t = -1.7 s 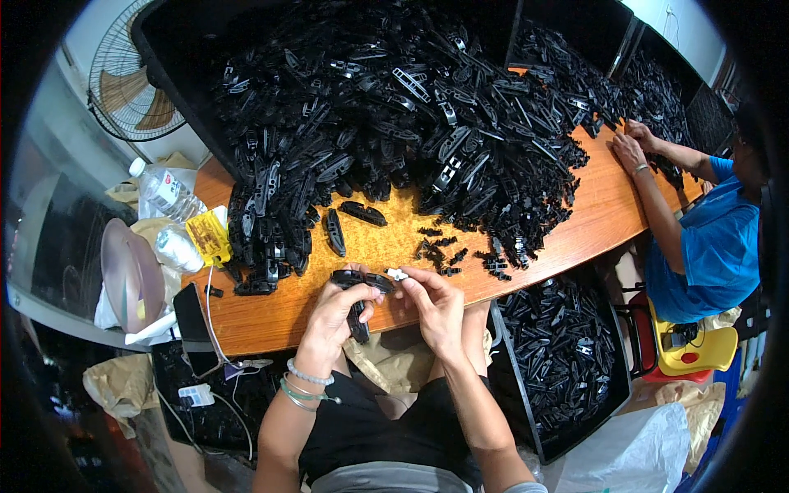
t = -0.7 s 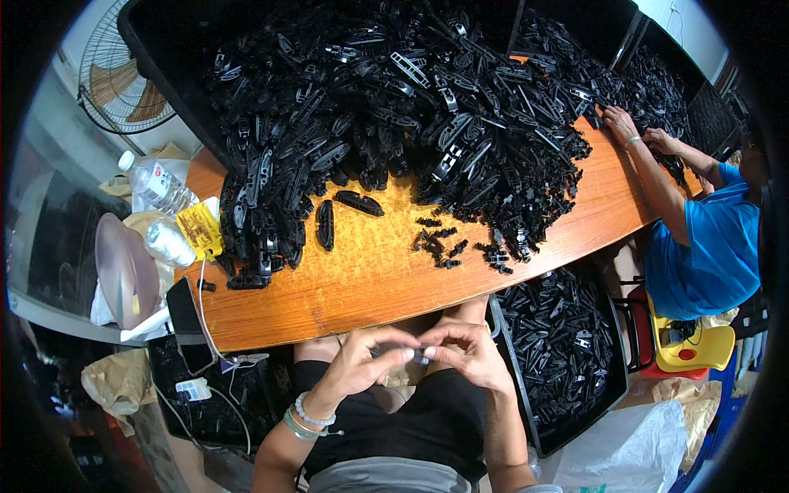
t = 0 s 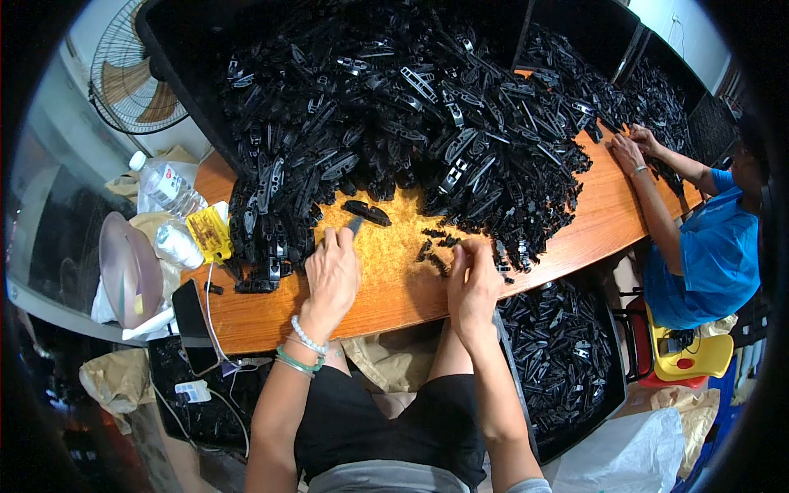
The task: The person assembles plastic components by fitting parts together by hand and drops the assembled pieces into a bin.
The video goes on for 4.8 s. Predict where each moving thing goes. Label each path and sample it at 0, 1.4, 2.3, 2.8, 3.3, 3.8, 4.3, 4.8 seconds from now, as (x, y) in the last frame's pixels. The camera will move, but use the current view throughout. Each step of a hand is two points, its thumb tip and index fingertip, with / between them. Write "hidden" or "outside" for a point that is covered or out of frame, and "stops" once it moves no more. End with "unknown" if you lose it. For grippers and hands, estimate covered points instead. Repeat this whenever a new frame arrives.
black oblong plastic housing: (351, 229) (405, 325) hidden hidden hidden hidden hidden hidden
black oblong plastic housing: (366, 212) (366, 212) (373, 216) (375, 241) (398, 326) (411, 322) (398, 307) (406, 330)
small black plastic clip: hidden hidden hidden (433, 255) (411, 320) (443, 298) (419, 318) (420, 328)
left hand: (350, 249)/(343, 241) (414, 336)/(416, 315) (369, 219)/(361, 206) (377, 253)/(362, 243) (407, 334)/(403, 313) (412, 331)/(406, 314) (406, 321)/(393, 299) (413, 340)/(400, 322)
right hand: (455, 250)/(459, 247) (433, 329)/(432, 319) (449, 246)/(447, 239) (444, 256)/(441, 242) (423, 318)/(421, 307) (461, 294)/(458, 285) (434, 316)/(428, 308) (434, 327)/(436, 320)

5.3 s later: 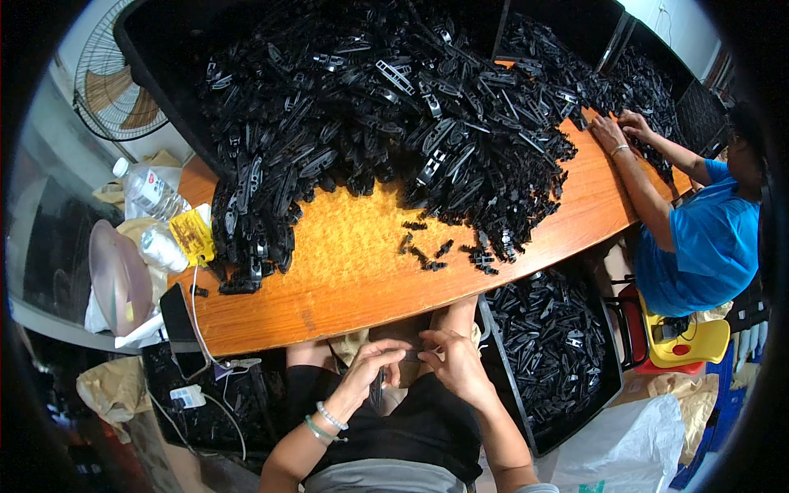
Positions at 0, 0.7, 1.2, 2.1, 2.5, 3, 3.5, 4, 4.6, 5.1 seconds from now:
black oblong plastic housing: hidden hidden (352, 262) (339, 308) hidden hidden hidden hidden hidden hidden
black oblong plastic housing: hidden hidden hidden hidden hidden (355, 303) (357, 307) (403, 362) hidden hidden
glossy black plastic housing: (432, 168) (432, 168) (432, 168) (432, 168) (432, 168) (432, 168) (432, 168) (432, 168) (424, 164) (353, 276)
small black plastic clip: hidden (405, 255) (393, 274) hidden hidden hidden hidden hidden hidden hidden
left hand: (395, 348)/(401, 344) (334, 187)/(338, 170) (344, 272)/(339, 257) (311, 274)/(317, 285) (286, 204)/(276, 189) (380, 314)/(376, 300) (378, 323)/(373, 311) (398, 356)/(403, 353) (426, 176)/(413, 158) (351, 284)/(346, 270)
right hand: (425, 352)/(423, 336) (419, 264)/(423, 251) (408, 281)/(406, 267) (392, 288)/(386, 276) (394, 263)/(392, 255) (383, 305)/(382, 294) (396, 316)/(386, 306) (418, 343)/(416, 334) (392, 267)/(395, 259) (406, 269)/(405, 247)

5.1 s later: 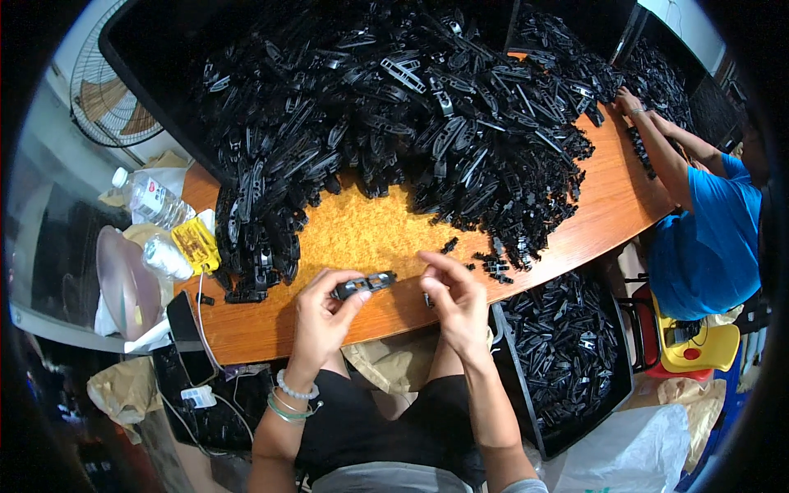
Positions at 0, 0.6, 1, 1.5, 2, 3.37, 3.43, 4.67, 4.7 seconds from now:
glossy black plastic housing: (366, 285) (389, 315) (390, 329) (399, 329) hidden hidden hidden hidden hidden
black oblong plastic housing: hidden hidden hidden hidden hidden (393, 296) (392, 302) (394, 347) (397, 353)
small black plastic clip: (428, 297) (409, 309) (405, 323) hidden hidden hidden hidden hidden hidden
left hand: (364, 291)/(359, 276) (399, 327)/(397, 301) (409, 341)/(407, 315) (401, 338)/(403, 317) (434, 210)/(429, 196) (406, 312)/(396, 291) (404, 312)/(391, 291) (403, 347)/(400, 338) (404, 356)/(405, 347)
right hand: (422, 278)/(421, 254) (419, 315)/(418, 305) (421, 326)/(418, 317) (415, 341)/(413, 320) (447, 252)/(441, 238) (431, 298)/(433, 290) (435, 299)/(435, 291) (420, 353)/(419, 337) (424, 361)/(420, 347)

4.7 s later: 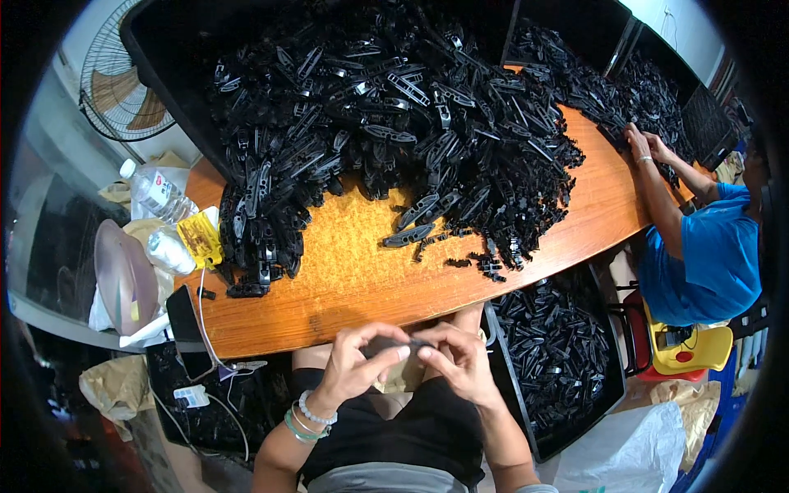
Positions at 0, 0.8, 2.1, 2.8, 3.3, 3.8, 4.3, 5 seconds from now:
black oblong plastic housing: (417, 211) (417, 211) (378, 217) (405, 285) (401, 310) (364, 346) hidden hidden
black oblong plastic housing: hidden hidden hidden hidden hidden hidden (407, 209) (410, 307)
left hand: (402, 346)/(402, 338) (398, 240)/(392, 225) (403, 217)/(391, 205) (410, 292)/(405, 275) (406, 317)/(399, 305) (386, 317)/(376, 321) (419, 214)/(406, 203) (414, 321)/(411, 303)
right hand: (420, 352)/(416, 339) (469, 275)/(470, 262) (445, 246)/(445, 234) (437, 288)/(437, 276) (422, 321)/(428, 301) (419, 267)/(432, 256) (447, 281)/(446, 267) (438, 310)/(444, 303)

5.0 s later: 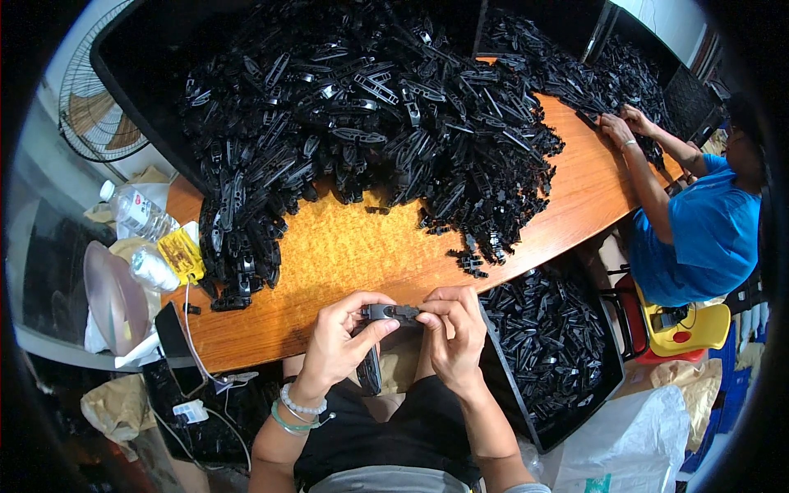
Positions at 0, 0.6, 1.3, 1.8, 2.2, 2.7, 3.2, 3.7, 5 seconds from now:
black oblong plastic housing: (391, 313) (398, 363) hidden hidden hidden hidden hidden hidden hidden
black oblong plastic housing: hidden hidden hidden (397, 235) (383, 291) (380, 311) (392, 318) hidden hidden
small black plastic clip: hidden hidden hidden hidden (424, 260) (395, 308) hidden hidden hidden
left hand: (395, 327)/(392, 309) (394, 365)/(400, 355) (443, 253)/(436, 241) (402, 252)/(385, 243) (393, 301)/(380, 273) (392, 321)/(390, 304) (396, 320)/(394, 310) (399, 201)/(391, 196) (361, 279)/(361, 284)
right hand: (420, 314)/(425, 307) (419, 365)/(417, 356) (460, 245)/(463, 237) (446, 238)/(451, 226) (437, 262)/(437, 257) (413, 315)/(407, 302) (408, 329)/(408, 309) (434, 263)/(435, 253) (427, 269)/(425, 265)

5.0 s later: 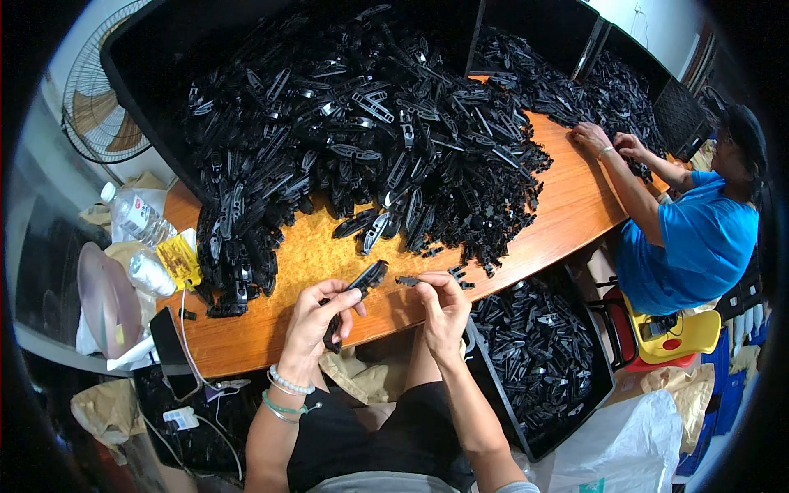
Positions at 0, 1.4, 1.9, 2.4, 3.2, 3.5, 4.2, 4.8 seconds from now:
black oblong plastic housing: (366, 279) (384, 374) hidden hidden hidden hidden hidden hidden
black oblong plastic housing: (375, 232) (375, 232) (375, 232) (374, 243) (371, 259) (368, 261) (370, 263) (348, 260)
small black plastic clip: hidden hidden hidden (420, 284) (412, 289) (407, 292) (405, 294) (401, 295)
left hand: (353, 290)/(354, 295) (383, 369)/(388, 365) (396, 284)/(389, 274) (364, 259)/(363, 251) (366, 269)/(355, 260) (364, 272)/(354, 262) (366, 275)/(355, 264) (349, 275)/(339, 265)
right hand: (416, 281)/(415, 277) (411, 367)/(407, 358) (451, 291)/(452, 281) (419, 290)/(417, 278) (423, 294)/(420, 283) (421, 295)/(417, 285) (419, 298)/(415, 288) (415, 300)/(413, 290)

